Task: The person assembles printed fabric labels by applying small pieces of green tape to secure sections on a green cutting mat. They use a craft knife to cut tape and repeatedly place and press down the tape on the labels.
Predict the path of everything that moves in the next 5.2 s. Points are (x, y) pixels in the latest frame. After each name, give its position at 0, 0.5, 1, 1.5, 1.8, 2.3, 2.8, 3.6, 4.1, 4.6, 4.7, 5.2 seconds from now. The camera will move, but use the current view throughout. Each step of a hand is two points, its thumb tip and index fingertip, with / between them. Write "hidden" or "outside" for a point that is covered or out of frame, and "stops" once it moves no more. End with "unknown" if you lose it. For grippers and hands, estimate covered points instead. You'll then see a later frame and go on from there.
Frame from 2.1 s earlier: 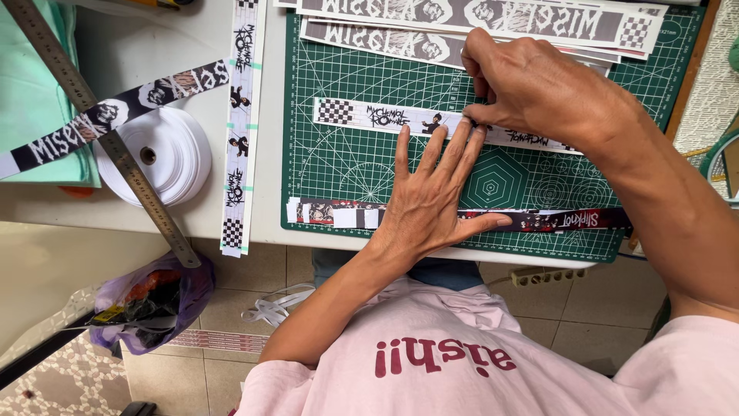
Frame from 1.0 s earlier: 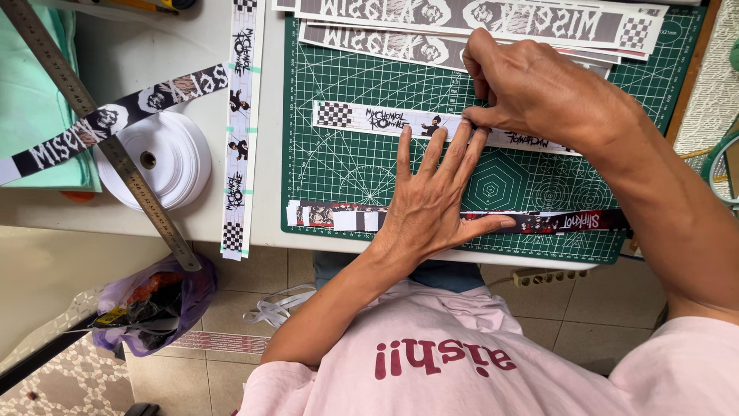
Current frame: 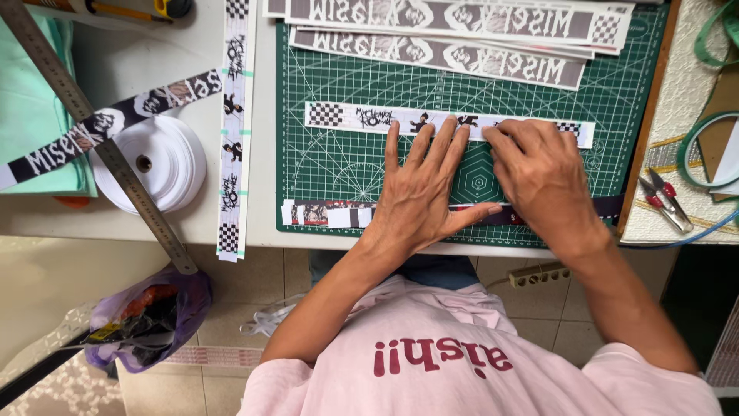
green tape roll: (712, 151) (712, 151) (712, 151) (712, 151) (712, 151) (712, 151) (712, 151) (712, 151) (712, 151) (712, 151) (712, 151) outside
left hand: (497, 211)/(460, 126) (496, 210)/(457, 136) (431, 190)/(392, 122) (374, 178)/(334, 126) (367, 171)/(339, 124) (368, 163)/(343, 122) (362, 161)/(336, 118) (452, 184)/(420, 122) (362, 209)/(351, 159) (413, 292)/(397, 220) (416, 305)/(402, 232) (451, 370)/(448, 288)
right hand: (497, 158)/(489, 132) (486, 167)/(482, 135) (489, 165)/(485, 137) (482, 170)/(480, 137) (481, 178)/(497, 140) (540, 175)/(569, 144) (546, 172)/(567, 147) (541, 164)/(560, 143) (558, 180)/(590, 149) (676, 209)/(694, 191) (735, 218)/outside outside

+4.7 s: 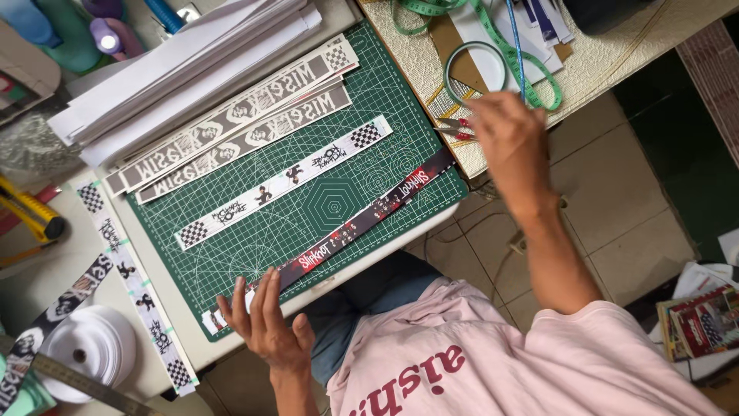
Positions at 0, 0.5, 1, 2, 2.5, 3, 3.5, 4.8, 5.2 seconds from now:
green tape roll: (476, 74) (480, 46) (333, 187) (317, 239) (321, 238) (328, 238) (339, 250) (368, 276) (390, 320)
left hand: (300, 314)/(276, 273) (334, 342)/(310, 287) (348, 305)/(251, 237) (337, 301)/(254, 288) (341, 294)/(270, 277) (336, 293)/(296, 278) (363, 312)/(311, 267) (388, 338)/(340, 262) (414, 375)/(386, 282)
right hand: (470, 121)/(467, 101) (487, 91)/(487, 81) (365, 261)/(358, 254) (326, 293)/(314, 270) (329, 281)/(324, 267) (344, 281)/(343, 269) (343, 281)/(349, 264) (342, 275)/(340, 263) (393, 289)/(374, 270)

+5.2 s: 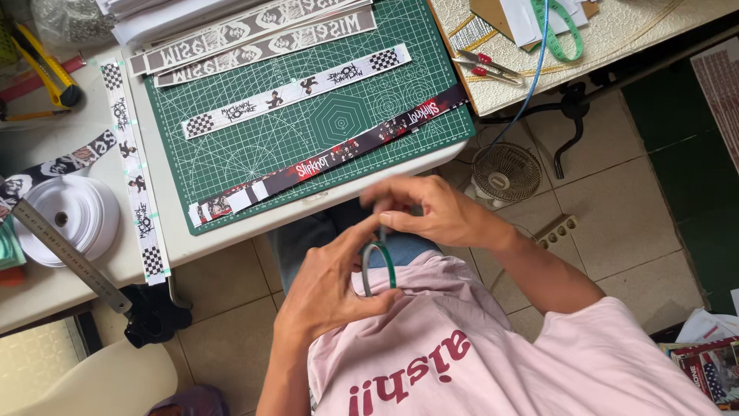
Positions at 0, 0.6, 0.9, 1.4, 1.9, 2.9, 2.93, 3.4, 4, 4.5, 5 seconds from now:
green tape roll: (379, 270) (351, 269) (320, 275) (321, 278) (329, 281) (322, 267) (322, 265) (323, 261) (329, 266) (331, 269) (322, 272)
red-handled thread snips: (487, 67) (473, 61) (479, 58) (385, 214) (385, 221) (404, 188) (406, 189) (388, 190) (387, 183) (382, 179) (387, 189)
left hand: (396, 295)/(381, 214) (357, 295)/(343, 203) (328, 297)/(305, 205) (335, 301)/(317, 204) (338, 307)/(329, 211) (341, 294)/(304, 202) (341, 293)/(304, 203) (345, 288)/(311, 214) (347, 277)/(319, 214) (347, 282)/(320, 213) (335, 284)/(306, 215)
right hand: (387, 221)/(371, 204) (456, 85)/(462, 58) (453, 85)/(456, 69) (366, 215)/(368, 234) (360, 227)/(360, 238) (367, 227)/(352, 213) (366, 229)/(351, 212) (345, 224)/(344, 220) (336, 216)/(337, 212) (336, 217)/(329, 202) (352, 180)/(339, 212)

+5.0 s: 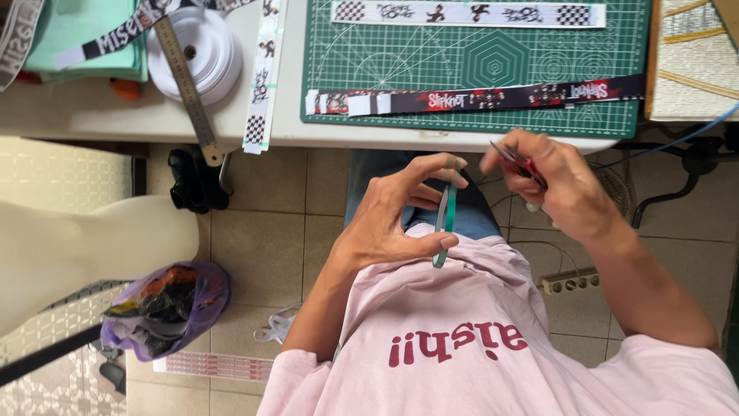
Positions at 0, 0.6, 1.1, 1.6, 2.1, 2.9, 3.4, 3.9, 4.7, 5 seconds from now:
green tape roll: (445, 223) (446, 224) (446, 224) (445, 219) (431, 166) (429, 168) (453, 200) (448, 215) (449, 236) (452, 239)
red-handled thread snips: (522, 166) (475, 184) (473, 185) (475, 178) (510, 179) (503, 178) (502, 176) (500, 165) (499, 153) (500, 152)
left hand: (454, 242)/(456, 157) (456, 243)/(460, 159) (455, 244)/(460, 160) (456, 241)/(456, 151) (457, 200)/(439, 146) (457, 201)/(443, 149) (470, 239)/(442, 148) (466, 243)/(443, 147) (463, 262)/(443, 156) (469, 269)/(449, 163)
right hand: (536, 144)/(487, 170) (482, 181)/(479, 202) (478, 183)/(477, 203) (488, 176)/(479, 194) (460, 193)/(461, 155) (462, 176)/(467, 166) (463, 166)/(471, 160) (462, 161)/(469, 155) (466, 171)/(464, 154) (467, 172)/(461, 174)

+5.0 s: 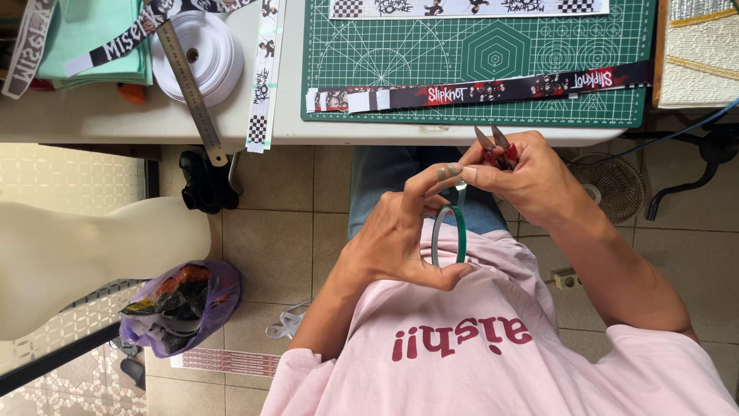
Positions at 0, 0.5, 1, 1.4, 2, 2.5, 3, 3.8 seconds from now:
green tape roll: (449, 238) (433, 237) (437, 241) (440, 240) (440, 241) (441, 237) (432, 185) (433, 166)
red-handled thread snips: (498, 151) (474, 189) (466, 203) (463, 202) (462, 204) (473, 200) (498, 194) (472, 200)
left hand: (467, 268)/(445, 163) (453, 269)/(424, 165) (461, 272)/(440, 168) (462, 273)/(447, 170) (466, 274)/(446, 169) (464, 267)/(443, 166) (451, 216)/(390, 129) (460, 177)/(405, 96)
right hand: (465, 172)/(460, 174) (493, 182)/(476, 207) (476, 199)/(465, 209) (476, 199)/(466, 207) (475, 202)/(468, 209) (487, 199)/(472, 202) (462, 216)/(455, 191) (447, 197)/(454, 185)

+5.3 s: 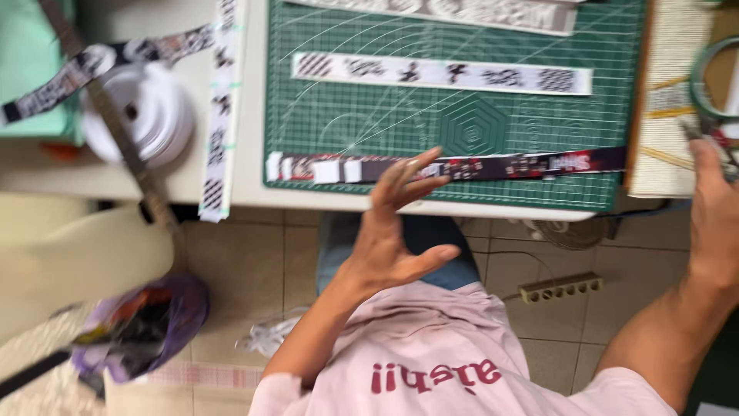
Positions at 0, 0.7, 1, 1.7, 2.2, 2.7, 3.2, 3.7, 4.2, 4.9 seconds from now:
left hand: (453, 252)/(399, 166) (473, 229)/(427, 168) (473, 219)/(456, 159) (520, 132)/(537, 69) (530, 83)/(562, 5) (530, 89)/(566, 10) (531, 88)/(562, 9) (530, 85)/(557, 9) (536, 87)/(555, 12) (537, 92)/(555, 21)

